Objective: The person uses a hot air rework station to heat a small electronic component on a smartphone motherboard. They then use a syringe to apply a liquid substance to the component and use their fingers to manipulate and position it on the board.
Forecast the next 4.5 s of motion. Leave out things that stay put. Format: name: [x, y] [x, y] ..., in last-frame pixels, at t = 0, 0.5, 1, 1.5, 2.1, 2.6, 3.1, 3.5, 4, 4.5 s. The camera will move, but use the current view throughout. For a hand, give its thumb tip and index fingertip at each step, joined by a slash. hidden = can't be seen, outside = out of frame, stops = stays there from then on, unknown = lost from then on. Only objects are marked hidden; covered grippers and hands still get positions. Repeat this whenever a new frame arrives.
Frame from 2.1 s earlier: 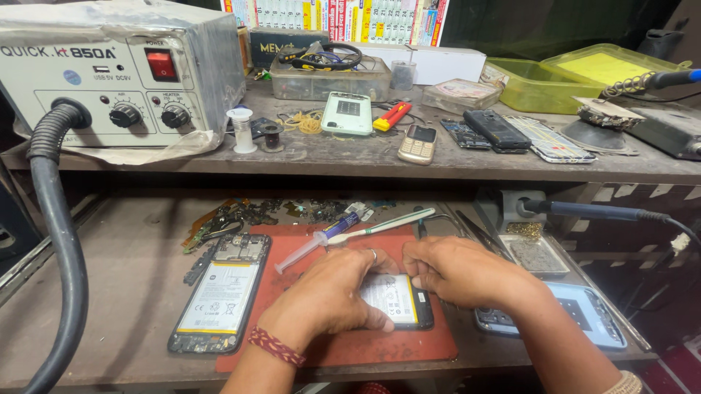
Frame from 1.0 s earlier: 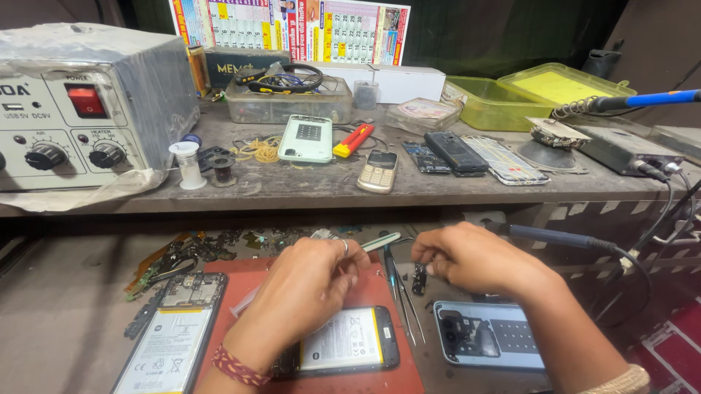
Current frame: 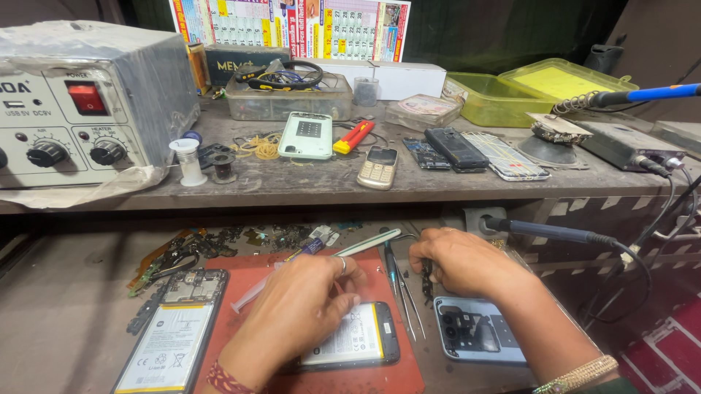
small black phone speaker module: [427, 281] [414, 269] stops
left hand: [351, 300]/[358, 277] [333, 307]/[343, 285] [262, 302]/[283, 278] [194, 302]/[210, 276] [273, 332]/[278, 301] [190, 277]/[205, 255] [157, 318]/[182, 281] [161, 315]/[183, 274] [125, 305]/[152, 277] [130, 311]/[146, 291]
right hand: [441, 276]/[422, 268] [429, 254]/[415, 251] [361, 306]/[346, 281] [344, 374]/[316, 306] [348, 370]/[317, 302] [325, 295]/[309, 271] [272, 297]/[261, 287] [255, 310]/[242, 301] [241, 315]/[227, 313] [233, 321]/[224, 315]

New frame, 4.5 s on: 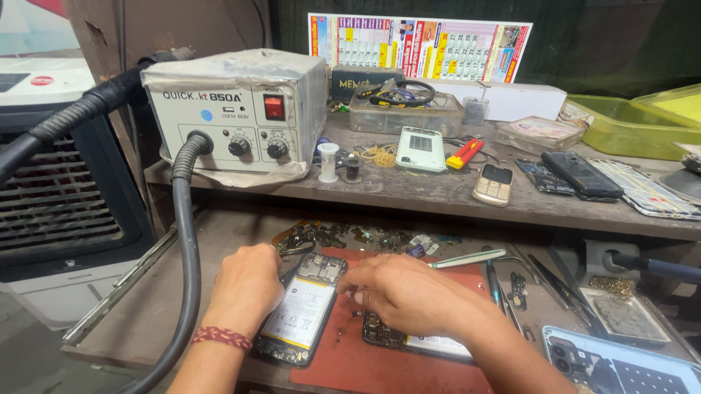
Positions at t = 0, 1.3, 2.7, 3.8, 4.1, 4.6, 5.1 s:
flat dark gray plastic cover strip: hidden hidden [373, 259] [320, 301] [305, 320] [302, 332] [299, 348]
left hand: [266, 279]/[277, 266] [274, 285]/[280, 274] [348, 261]/[347, 250] [283, 304]/[298, 282] [270, 313]/[286, 293] [273, 327]/[285, 315] [278, 338]/[283, 329]
right hand: [356, 300]/[346, 294] [368, 306]/[354, 296] [392, 266]/[386, 252] [345, 293]/[343, 288] [331, 307]/[329, 301] [323, 315]/[321, 309] [320, 336]/[317, 329]

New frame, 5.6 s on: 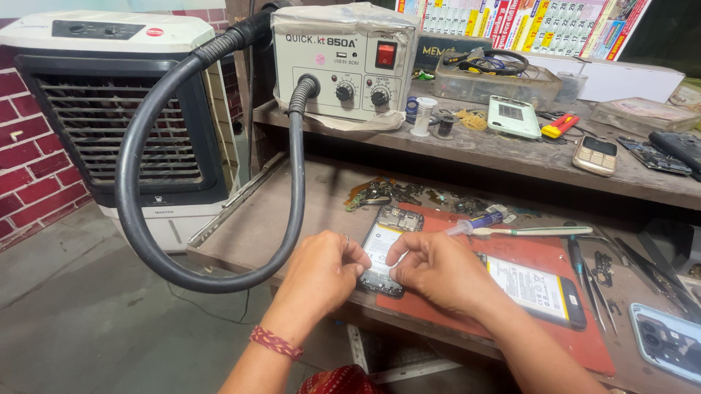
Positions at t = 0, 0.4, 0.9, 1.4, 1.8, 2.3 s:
left hand: [356, 268]/[361, 265] [357, 269]/[362, 263] [356, 268]/[364, 261] [361, 272]/[366, 264] [364, 277]/[366, 268] [367, 283]/[369, 273]

